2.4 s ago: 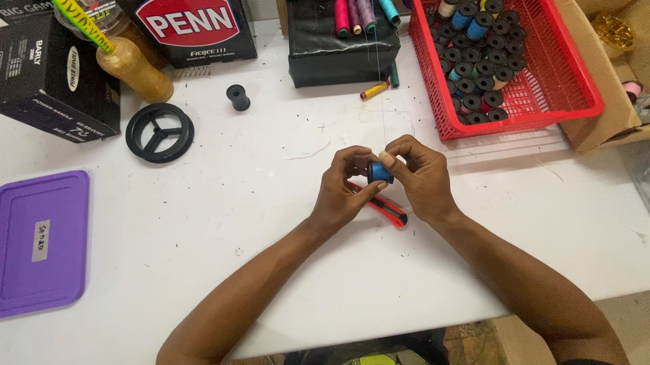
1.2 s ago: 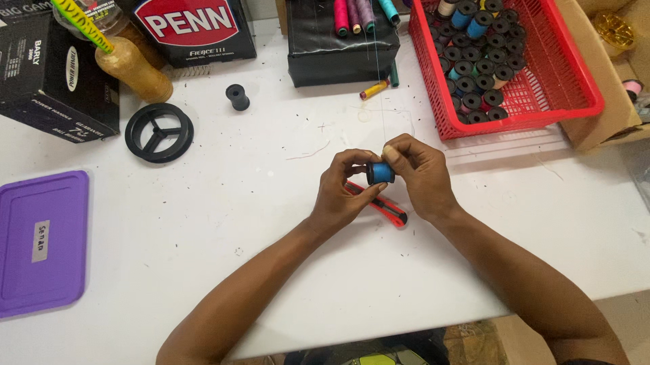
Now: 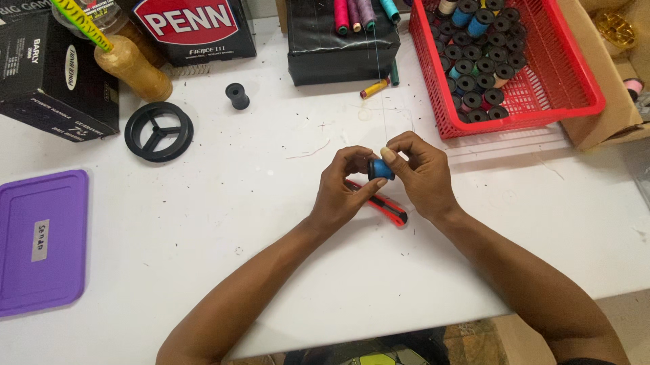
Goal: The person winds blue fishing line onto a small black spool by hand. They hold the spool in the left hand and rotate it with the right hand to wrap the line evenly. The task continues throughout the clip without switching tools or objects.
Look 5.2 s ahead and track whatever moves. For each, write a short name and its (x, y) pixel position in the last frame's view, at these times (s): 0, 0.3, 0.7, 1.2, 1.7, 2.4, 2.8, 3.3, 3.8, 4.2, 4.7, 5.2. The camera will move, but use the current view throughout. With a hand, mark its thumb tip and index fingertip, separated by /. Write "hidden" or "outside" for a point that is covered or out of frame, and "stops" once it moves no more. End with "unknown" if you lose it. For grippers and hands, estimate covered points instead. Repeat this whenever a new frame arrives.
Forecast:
left hand: (382, 182)/(369, 154) (384, 181)/(372, 158) (389, 185)/(373, 159) (384, 181)/(372, 156) (385, 182)/(372, 160) (386, 184)/(371, 156) (385, 181)/(371, 157) (387, 184)/(370, 154) (389, 189)/(368, 150) (388, 187)/(368, 152) (389, 192)/(372, 155) (390, 194)/(375, 159)
right hand: (387, 149)/(385, 156) (388, 148)/(386, 155) (388, 147)/(385, 155) (386, 149)/(385, 157) (385, 150)/(384, 157) (386, 148)/(385, 157) (408, 135)/(385, 149) (386, 148)/(381, 158) (381, 152)/(379, 161) (376, 163)/(374, 166) (385, 149)/(384, 155) (387, 147)/(384, 152)

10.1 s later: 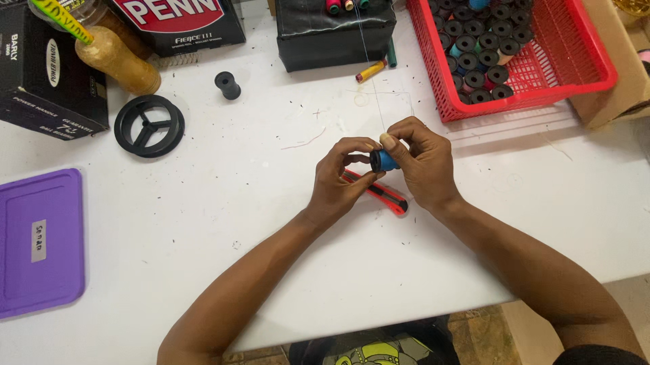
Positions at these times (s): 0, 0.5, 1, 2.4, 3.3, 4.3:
left hand: (384, 171)/(371, 149) (386, 173)/(373, 152) (383, 173)/(366, 142) (385, 174)/(369, 146) (383, 170)/(370, 144) (383, 170)/(359, 131)

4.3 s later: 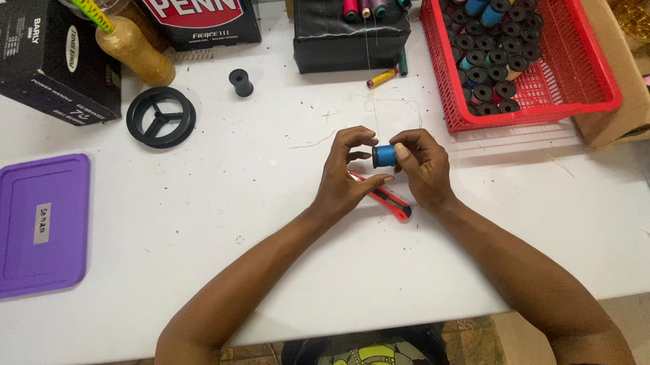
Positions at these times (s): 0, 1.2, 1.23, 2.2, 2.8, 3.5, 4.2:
left hand: (391, 175)/(371, 135) (378, 162)/(364, 136) (378, 162)/(365, 136) (389, 173)/(380, 153) (386, 168)/(378, 148) (391, 175)/(382, 154) (388, 170)/(381, 147)
right hand: (402, 147)/(394, 142) (389, 157)/(390, 138) (389, 157)/(389, 138) (394, 130)/(390, 136) (394, 136)/(393, 143) stops

